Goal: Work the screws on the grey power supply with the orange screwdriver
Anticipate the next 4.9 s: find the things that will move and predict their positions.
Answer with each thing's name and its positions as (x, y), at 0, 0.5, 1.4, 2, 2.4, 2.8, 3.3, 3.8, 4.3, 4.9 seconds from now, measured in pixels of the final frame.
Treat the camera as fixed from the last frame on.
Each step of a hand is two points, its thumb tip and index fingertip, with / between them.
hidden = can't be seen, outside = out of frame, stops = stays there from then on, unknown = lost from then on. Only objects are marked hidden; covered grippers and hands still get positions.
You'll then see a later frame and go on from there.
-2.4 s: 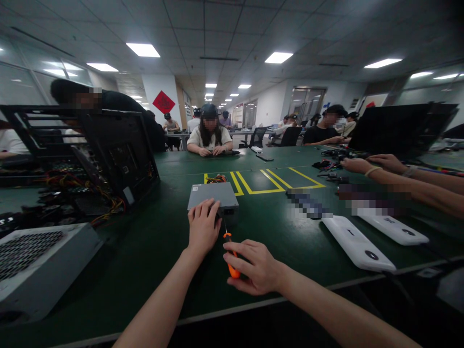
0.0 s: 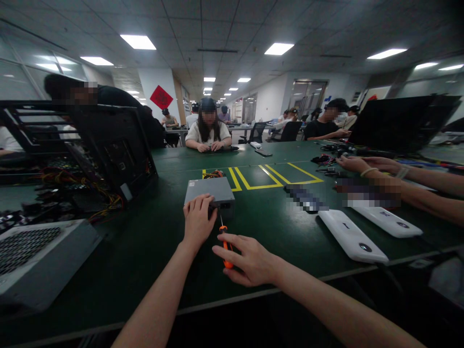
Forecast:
left hand: (214, 209)/(215, 199) (214, 209)/(215, 199) (214, 209)/(215, 199) (214, 209)/(215, 199) (214, 210)/(215, 199) (214, 210)/(215, 198) (212, 221)/(216, 220) (215, 216)/(218, 212) (214, 215)/(218, 211) (213, 214)/(217, 208)

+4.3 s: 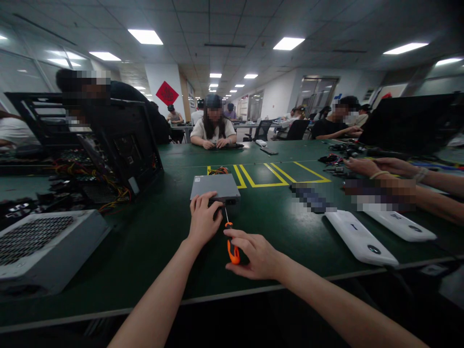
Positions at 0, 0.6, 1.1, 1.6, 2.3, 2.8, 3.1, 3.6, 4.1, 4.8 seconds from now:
right hand: (230, 268)/(228, 244) (230, 266)/(222, 249) (228, 267)/(223, 252) (229, 264)/(230, 249) (230, 264)/(224, 243) (229, 265)/(225, 245) (231, 265)/(227, 242) (230, 266)/(224, 248) (229, 268)/(223, 249) (229, 268)/(225, 244)

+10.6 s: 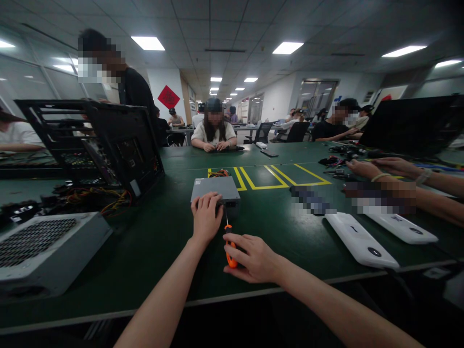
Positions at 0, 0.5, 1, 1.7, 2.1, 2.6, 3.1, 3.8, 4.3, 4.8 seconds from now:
orange and black screwdriver: (230, 240) (231, 239) (233, 238) (232, 238) (232, 237) (235, 235) (237, 233) (233, 238) stops
right hand: (227, 271)/(225, 252) (229, 270)/(228, 252) (231, 268)/(230, 247) (231, 264)/(228, 247) (233, 255)/(227, 243) (236, 247)/(229, 239) (238, 247)/(229, 241) (231, 269)/(230, 244) (233, 269)/(229, 243) (233, 265)/(230, 242)

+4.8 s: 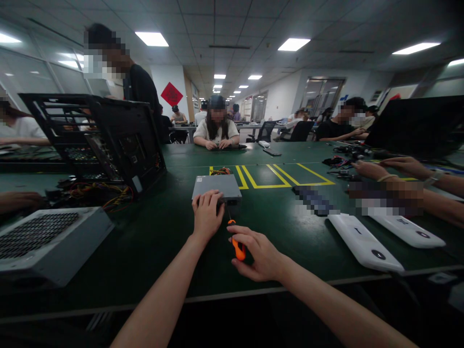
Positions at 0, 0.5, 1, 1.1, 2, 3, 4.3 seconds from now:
right hand: (234, 263)/(231, 240) (236, 251)/(233, 240) (239, 245)/(237, 242) (237, 249)/(234, 245) (224, 260)/(223, 244) (232, 256)/(232, 233) (228, 262)/(228, 237)

